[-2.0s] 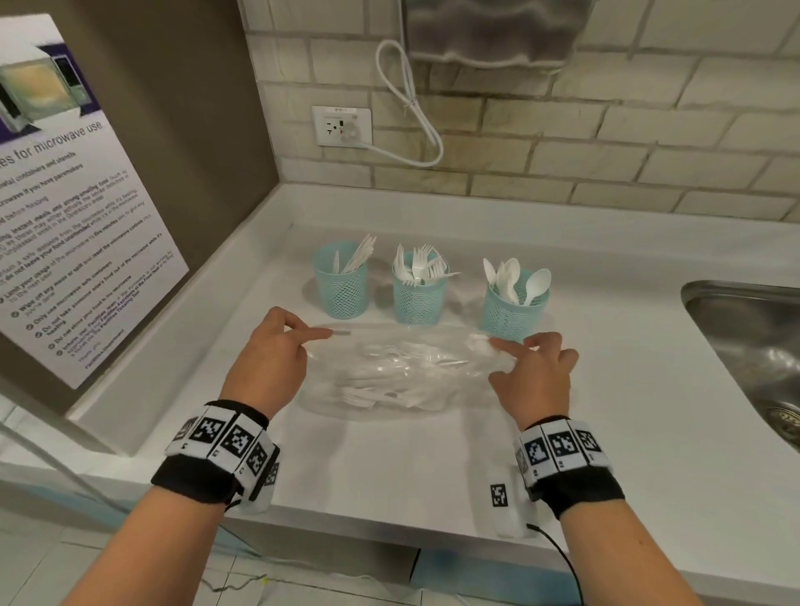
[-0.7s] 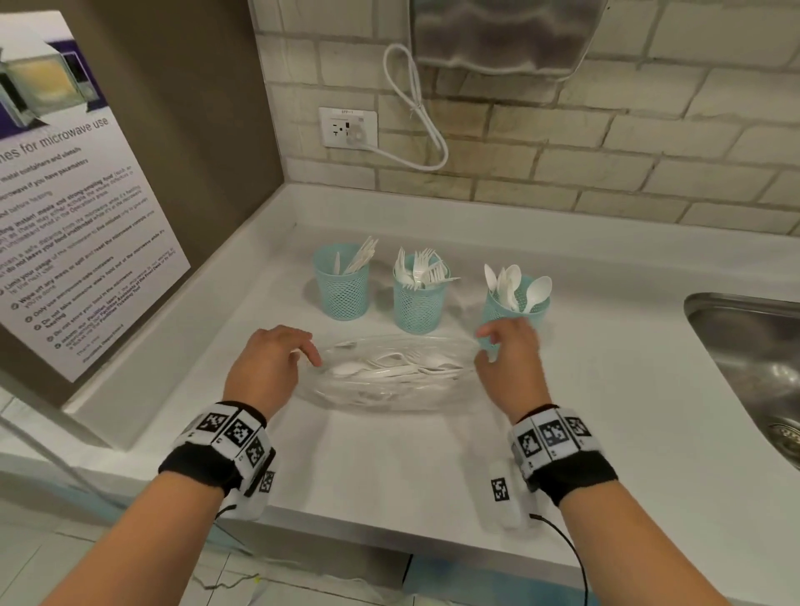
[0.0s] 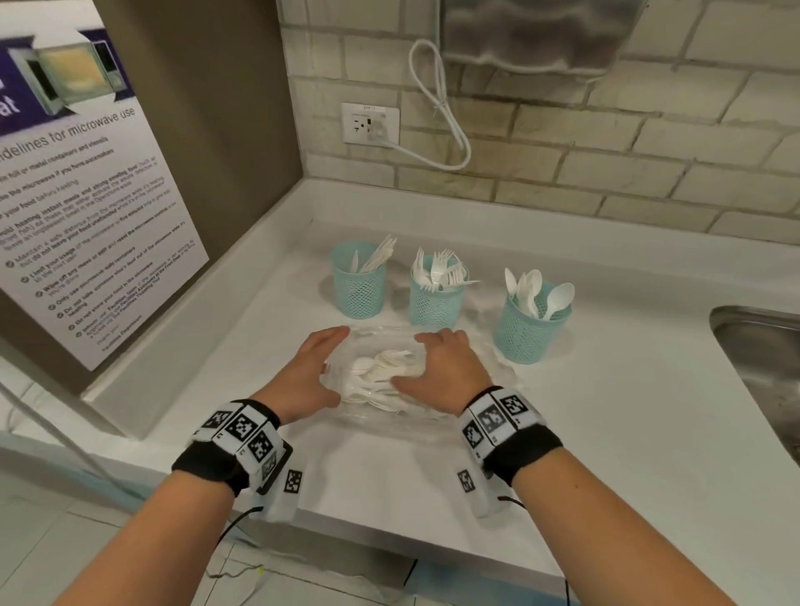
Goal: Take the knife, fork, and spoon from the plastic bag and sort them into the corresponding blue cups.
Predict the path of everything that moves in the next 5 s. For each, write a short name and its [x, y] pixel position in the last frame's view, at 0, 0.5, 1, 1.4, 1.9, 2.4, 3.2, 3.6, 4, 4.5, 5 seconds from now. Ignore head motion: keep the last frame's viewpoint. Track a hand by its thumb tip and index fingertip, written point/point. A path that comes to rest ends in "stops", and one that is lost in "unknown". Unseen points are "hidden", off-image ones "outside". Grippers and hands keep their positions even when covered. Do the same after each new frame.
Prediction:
clear plastic bag of cutlery: [390, 381] [375, 380] [382, 378] [388, 380] [385, 380] [371, 374] stops
bunch of white cutlery, mostly spoons: [379, 372] [369, 370] [376, 364] [382, 351] [395, 339] [417, 294] [405, 270] [399, 272] [378, 282] [345, 270] [308, 311]
left hand: [334, 402]/[349, 330] [335, 392]/[348, 324] [332, 386]/[351, 319] [337, 382]/[351, 315] [317, 378]/[326, 318] [343, 353]/[341, 306] [414, 323]/[420, 281] [405, 326]/[409, 291] [396, 335]/[395, 312] [366, 315]/[354, 279] [342, 339]/[336, 314]
right hand: [393, 377]/[417, 333] [381, 396]/[389, 332] [392, 398]/[392, 339] [383, 382]/[400, 348] [403, 364]/[408, 333] [414, 321]/[422, 283] [370, 289]/[371, 276] [384, 273]/[441, 225] [364, 313]/[386, 260] [323, 246]/[336, 219] [292, 297]/[279, 286]

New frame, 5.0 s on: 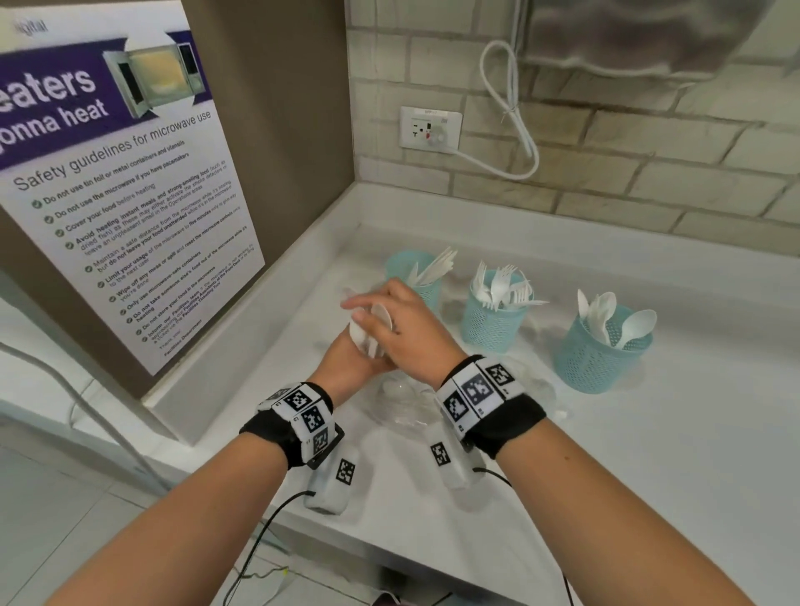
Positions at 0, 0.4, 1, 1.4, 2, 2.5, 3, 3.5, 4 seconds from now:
bunch of white cutlery, mostly spoons: [370, 327] [367, 338] [379, 303] [395, 283] [412, 285] [403, 276] [434, 281] [492, 278] [553, 273]
few white plastic spoons: hidden hidden hidden [433, 282] [456, 277] [508, 241] [561, 212] [584, 258] [794, 233]
left hand: [399, 356]/[395, 330] [399, 363]/[392, 345] [406, 332]/[402, 332] [428, 303]/[430, 304] [451, 310]/[448, 297] [437, 293]/[434, 301] [462, 302]/[458, 308] [524, 302]/[518, 308] [580, 287]/[581, 304]
right hand: [355, 312]/[341, 298] [349, 315]/[343, 289] [414, 287]/[394, 251] [427, 286]/[421, 257] [434, 284]/[442, 264] [492, 234]/[493, 240] [545, 209]/[535, 204] [522, 268]/[536, 249] [729, 224]/[730, 213]

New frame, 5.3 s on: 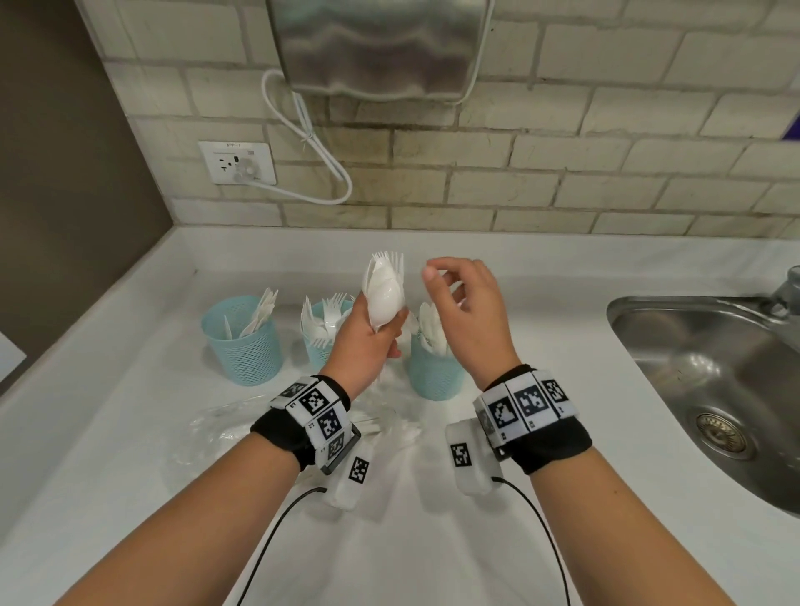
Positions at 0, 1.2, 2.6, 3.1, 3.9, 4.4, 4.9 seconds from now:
bunch of white cutlery, mostly spoons: [384, 291] [384, 290] [375, 291] [331, 285] [278, 291] [286, 300] [286, 296]
few white plastic forks: hidden hidden [408, 295] [370, 296] [335, 286] [331, 279] [322, 313]
left hand: [403, 307]/[392, 298] [401, 304]/[392, 294] [380, 290]/[402, 336] [340, 284]/[362, 308] [293, 306]/[291, 292] [298, 312]/[295, 291] [305, 308]/[296, 281]
right hand: [425, 271]/[426, 261] [478, 257]/[483, 242] [402, 282]/[388, 279] [371, 265]/[366, 279] [340, 245]/[344, 257] [334, 220]/[338, 237] [312, 268]/[319, 264]

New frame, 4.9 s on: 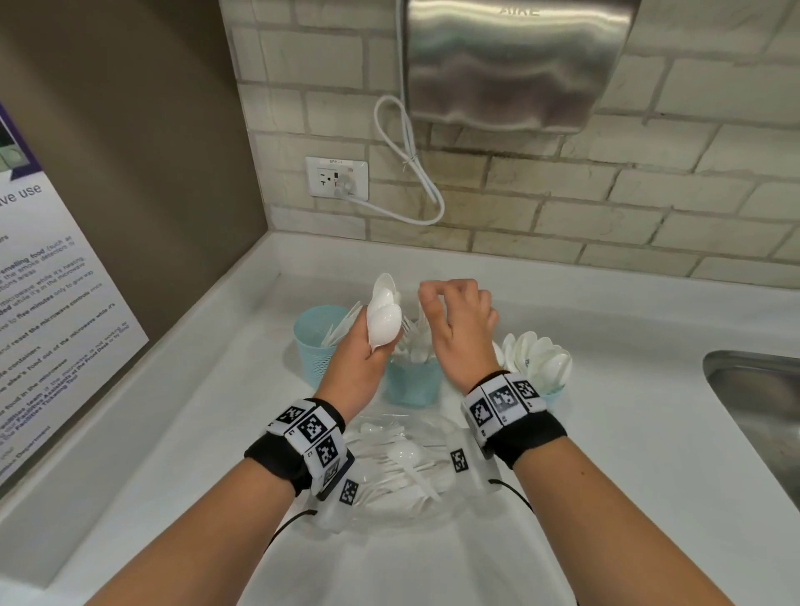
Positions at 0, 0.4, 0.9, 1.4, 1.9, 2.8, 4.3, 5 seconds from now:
clear plastic bag of cutlery: [400, 469] [400, 469] [400, 469] [400, 469] [400, 469] [398, 504] [335, 481] [354, 477]
bunch of white cutlery, mostly spoons: [384, 314] [472, 317] [593, 321] [553, 336] [527, 351] hidden hidden hidden
left hand: [401, 328]/[394, 300] [473, 368]/[485, 340] [532, 394]/[517, 379] [535, 395]/[519, 384] [532, 396]/[518, 385] [364, 448]/[365, 432] [300, 504]/[289, 412] [305, 505]/[299, 410]
right hand: [423, 293]/[416, 286] [432, 326]/[468, 325] [561, 317]/[578, 322] [530, 345]/[543, 343] [511, 372]/[538, 357] [407, 448]/[402, 435] [342, 445]/[339, 444] [376, 518]/[409, 441]

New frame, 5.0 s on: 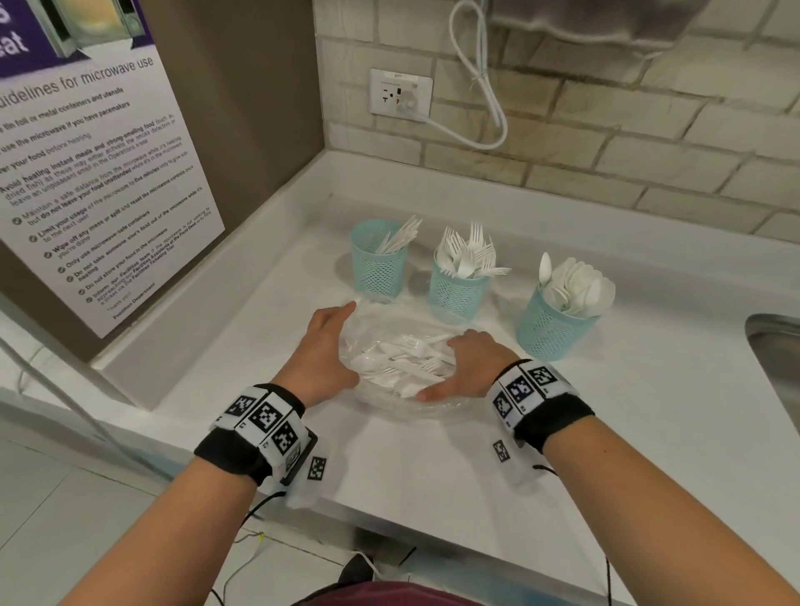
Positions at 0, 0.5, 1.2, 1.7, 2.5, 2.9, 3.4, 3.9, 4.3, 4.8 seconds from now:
clear plastic bag of cutlery: [400, 362] [392, 370] [401, 358] [415, 366] [433, 372] [404, 381] stops
bunch of white forks and spoons: [406, 362] [388, 358] [441, 301] [471, 266] [489, 253] [433, 255] [413, 282] [382, 278] [393, 288] [391, 308]
left hand: [356, 380]/[354, 304] [353, 377]/[350, 299] [349, 355]/[341, 288] [347, 355]/[366, 314] [432, 367]/[433, 322] [438, 303]/[422, 257] [420, 310]/[424, 314] [396, 301]/[399, 311] [414, 320]/[396, 294] [410, 352]/[396, 315]
right hand: [415, 399]/[446, 348] [412, 394]/[415, 354] [441, 345]/[441, 310] [447, 310]/[449, 294] [457, 296]/[454, 293] [385, 294]/[377, 276] [362, 351]/[371, 298] [410, 349]/[410, 307] [389, 232]/[368, 228] [385, 259]/[368, 249]

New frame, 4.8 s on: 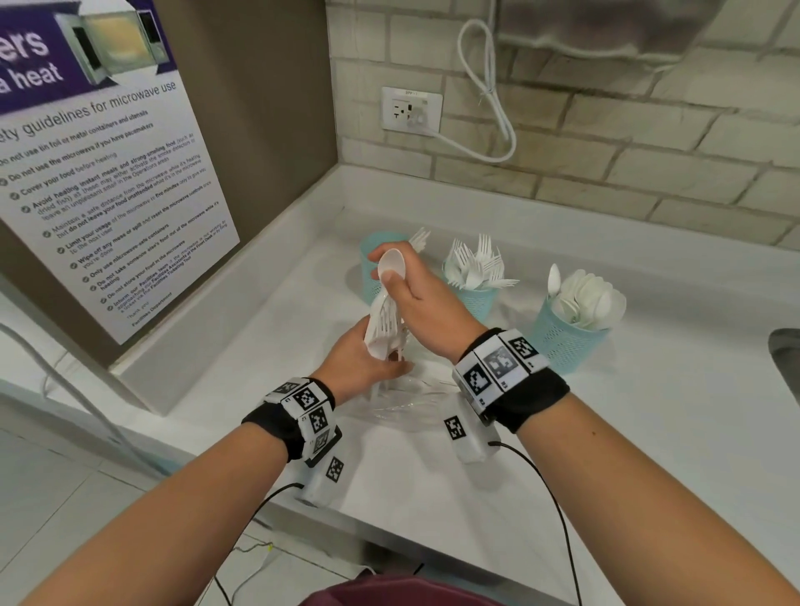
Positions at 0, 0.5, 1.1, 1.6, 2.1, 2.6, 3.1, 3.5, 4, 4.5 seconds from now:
bunch of white forks and spoons: [386, 319] [380, 332] [370, 320] [383, 302] [349, 262] [357, 241] [394, 231] [419, 235] [412, 243] [411, 243]
few white plastic forks: hidden hidden hidden hidden [404, 204] [386, 203] [445, 223] [519, 202] [485, 217] [460, 257]
left hand: [413, 362]/[400, 326] [408, 357]/[401, 341] [395, 338]/[396, 336] [409, 328]/[400, 313] [376, 273]/[372, 272] [391, 256]/[395, 256] [424, 236]/[432, 239] [444, 246]/[446, 242] [433, 255]/[434, 250] [433, 255]/[433, 253]
right hand: [386, 270]/[370, 260] [352, 305]/[344, 282] [403, 293]/[378, 267] [377, 253]/[368, 260] [424, 163]/[415, 171] [367, 194]/[371, 204] [426, 220]/[439, 215] [501, 187]/[511, 209] [464, 209]/[477, 224] [462, 249]/[460, 246]

